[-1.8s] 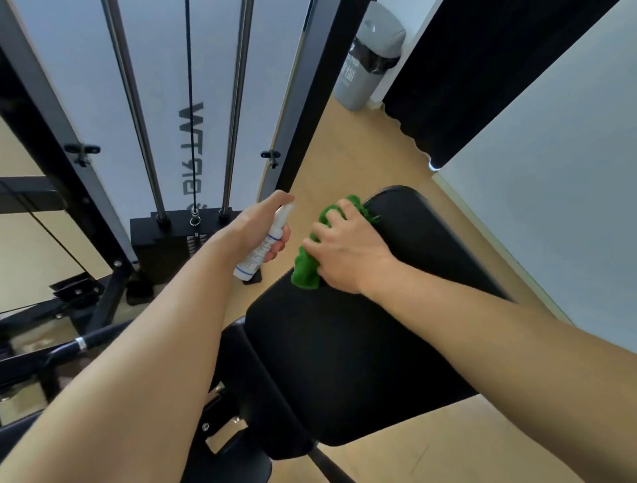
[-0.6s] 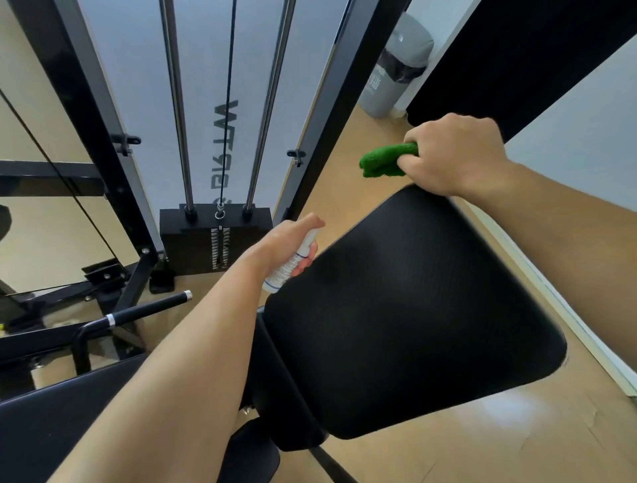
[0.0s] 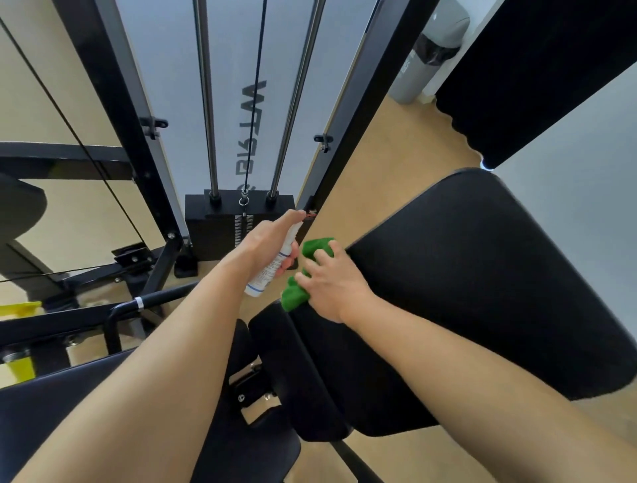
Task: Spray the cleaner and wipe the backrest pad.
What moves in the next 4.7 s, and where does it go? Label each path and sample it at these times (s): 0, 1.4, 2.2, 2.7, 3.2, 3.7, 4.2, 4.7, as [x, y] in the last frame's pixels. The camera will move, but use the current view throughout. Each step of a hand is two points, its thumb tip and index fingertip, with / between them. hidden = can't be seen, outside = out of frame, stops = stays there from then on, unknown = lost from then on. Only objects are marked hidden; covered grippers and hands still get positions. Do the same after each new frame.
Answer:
small white spray bottle: [273, 263] [285, 277] [251, 290] [249, 306] [239, 348] [252, 363] [250, 373] [238, 375]
green cleaning cloth: [305, 271] [398, 209] [285, 300] [321, 276] [297, 268] [270, 285] [274, 346] [262, 331]
left hand: [305, 213]/[295, 254] [317, 233]/[304, 276] [275, 241]/[267, 286] [270, 262]/[262, 305] [255, 300]/[253, 338] [259, 317]/[264, 350] [236, 322]/[253, 346] [237, 323]/[247, 353]
right hand: [312, 291]/[313, 280] [401, 193]/[404, 187] [288, 288]/[300, 282] [327, 267]/[331, 254] [309, 261]/[304, 255] [282, 281]/[282, 269] [273, 384]/[272, 365] [266, 365]/[261, 340]

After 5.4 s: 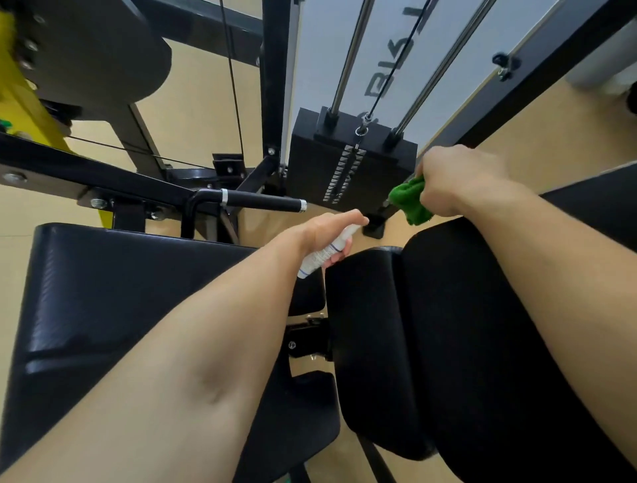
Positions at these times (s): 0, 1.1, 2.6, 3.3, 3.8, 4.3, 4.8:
small white spray bottle: [325, 253] [307, 242] [298, 257] [304, 300] [310, 336] [323, 380] [321, 370]
green cleaning cloth: [411, 200] [317, 275] [336, 266] [343, 262] [336, 331] [409, 375] [349, 255]
left hand: [365, 219]/[343, 252] [341, 208]/[322, 241] [326, 226]/[310, 257] [309, 229]/[314, 267] [289, 282]/[305, 318] [330, 321]/[336, 361] [323, 314]/[332, 355]
right hand: [438, 193]/[425, 184] [329, 266]/[333, 266] [338, 255]/[347, 252] [326, 270]/[332, 269] [330, 380]/[333, 367] [430, 368]/[413, 353] [350, 259]/[357, 246]

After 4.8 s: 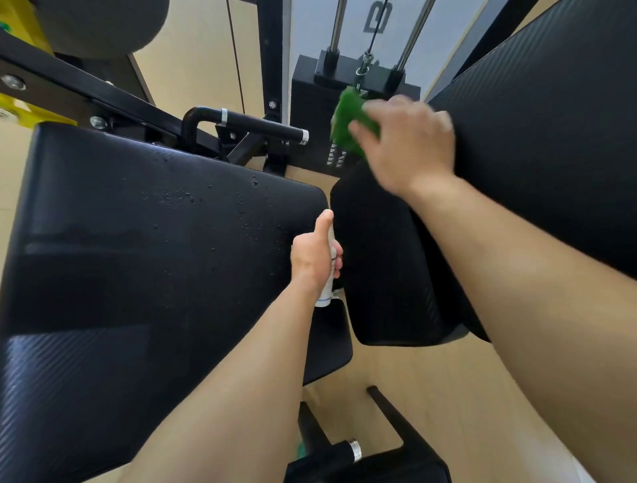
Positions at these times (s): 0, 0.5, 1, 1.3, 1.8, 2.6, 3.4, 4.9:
small white spray bottle: [328, 271] [308, 283] [312, 289] [335, 293] [350, 307] [314, 314] [311, 339] [330, 384]
green cleaning cloth: [351, 124] [342, 271] [351, 295] [389, 192] [392, 138] [380, 189] [349, 318] [384, 339]
left hand: [328, 214]/[339, 254] [302, 229]/[314, 262] [297, 234]/[317, 265] [341, 231]/[348, 273] [364, 255]/[366, 297] [316, 251]/[325, 295] [319, 277]/[326, 323] [336, 343]/[338, 387]
right hand: [352, 119]/[359, 119] [353, 301]/[352, 285] [357, 331]/[356, 311] [407, 197]/[400, 195] [421, 131]/[413, 123] [375, 222]/[376, 212] [352, 355]/[357, 348] [377, 333]/[411, 330]

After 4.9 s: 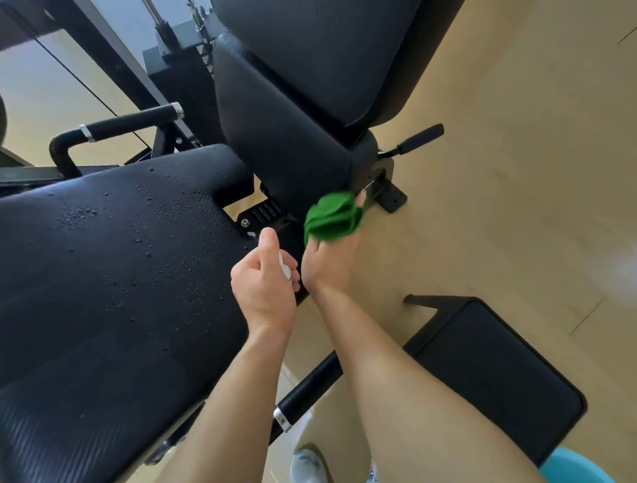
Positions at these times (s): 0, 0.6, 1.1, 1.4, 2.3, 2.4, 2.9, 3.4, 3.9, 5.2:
small white spray bottle: [285, 271] [273, 275] [301, 303] [320, 306] [263, 290] [266, 290] [258, 294] [256, 306] [273, 307] [296, 315]
green cleaning cloth: [332, 217] [343, 178] [354, 258] [362, 293] [308, 234] [308, 237] [269, 186] [319, 229] [321, 250] [362, 221]
left hand: [264, 232]/[296, 271] [250, 239]/[285, 276] [292, 241]/[313, 285] [306, 240]/[329, 277] [233, 233]/[270, 269] [239, 234]/[275, 269] [222, 238]/[260, 268] [218, 249]/[257, 280] [243, 243]/[278, 280] [280, 233]/[309, 290]
right hand: [318, 213]/[354, 196] [336, 184]/[367, 175] [356, 247]/[348, 256] [377, 276]/[364, 281] [330, 234]/[314, 226] [330, 234]/[308, 229] [266, 222]/[268, 204] [337, 244]/[337, 239] [339, 273]/[327, 265] [382, 211]/[379, 185]

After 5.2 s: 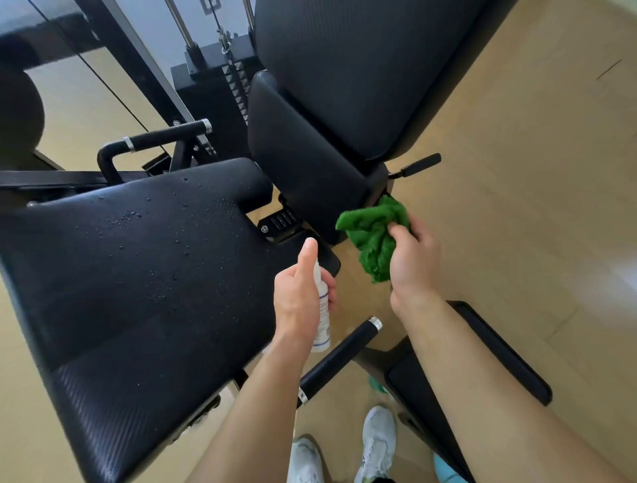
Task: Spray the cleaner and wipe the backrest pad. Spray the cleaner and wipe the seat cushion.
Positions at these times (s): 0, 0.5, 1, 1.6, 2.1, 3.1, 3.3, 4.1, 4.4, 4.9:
small white spray bottle: [322, 307] [347, 415] [350, 459] [341, 481] [323, 453] [353, 475] [342, 480] [304, 471] [302, 469] [255, 478]
green cleaning cloth: [374, 234] [424, 345] [409, 411] [360, 352] [354, 324] [390, 368] [376, 356] [322, 373] [375, 322] [311, 368]
left hand: [311, 241]/[333, 288] [330, 341]/[358, 393] [321, 410]/[356, 444] [312, 418]/[348, 460] [294, 393]/[330, 436] [335, 410]/[360, 453] [324, 412]/[354, 461] [289, 412]/[319, 457] [288, 409]/[317, 451] [234, 413]/[271, 459]
right hand: [392, 227]/[389, 206] [444, 335]/[434, 318] [426, 397]/[415, 375] [365, 359]/[358, 330] [355, 327]/[344, 317] [408, 365]/[396, 360] [391, 354]/[376, 345] [345, 357]/[311, 358] [386, 318]/[367, 313] [312, 402]/[313, 374]

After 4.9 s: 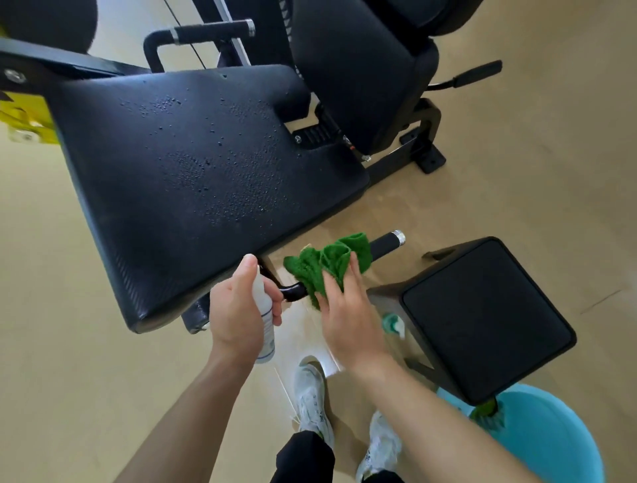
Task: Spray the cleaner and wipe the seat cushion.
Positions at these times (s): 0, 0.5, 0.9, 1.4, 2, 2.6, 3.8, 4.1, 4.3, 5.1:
small white spray bottle: [265, 317] [277, 280] [320, 237] [280, 226] [239, 219] [217, 233] [160, 199] [164, 201] [155, 206] [216, 223]
green cleaning cloth: [327, 264] [347, 203] [387, 163] [315, 155] [308, 161] [249, 203] [177, 154] [242, 110] [174, 162] [304, 190]
left hand: [251, 260]/[281, 305] [258, 214]/[292, 259] [296, 169]/[324, 198] [257, 168]/[285, 202] [217, 164]/[247, 197] [192, 176]/[224, 209] [120, 152]/[160, 174] [125, 155]/[162, 175] [115, 157]/[153, 179] [182, 170]/[219, 199]
right hand: [324, 292]/[328, 270] [357, 190]/[348, 201] [395, 151]/[384, 156] [317, 160]/[320, 149] [296, 183]/[306, 169] [261, 234]/[250, 208] [161, 192]/[156, 163] [226, 121]/[230, 105] [169, 186]/[162, 167] [315, 185]/[312, 161]

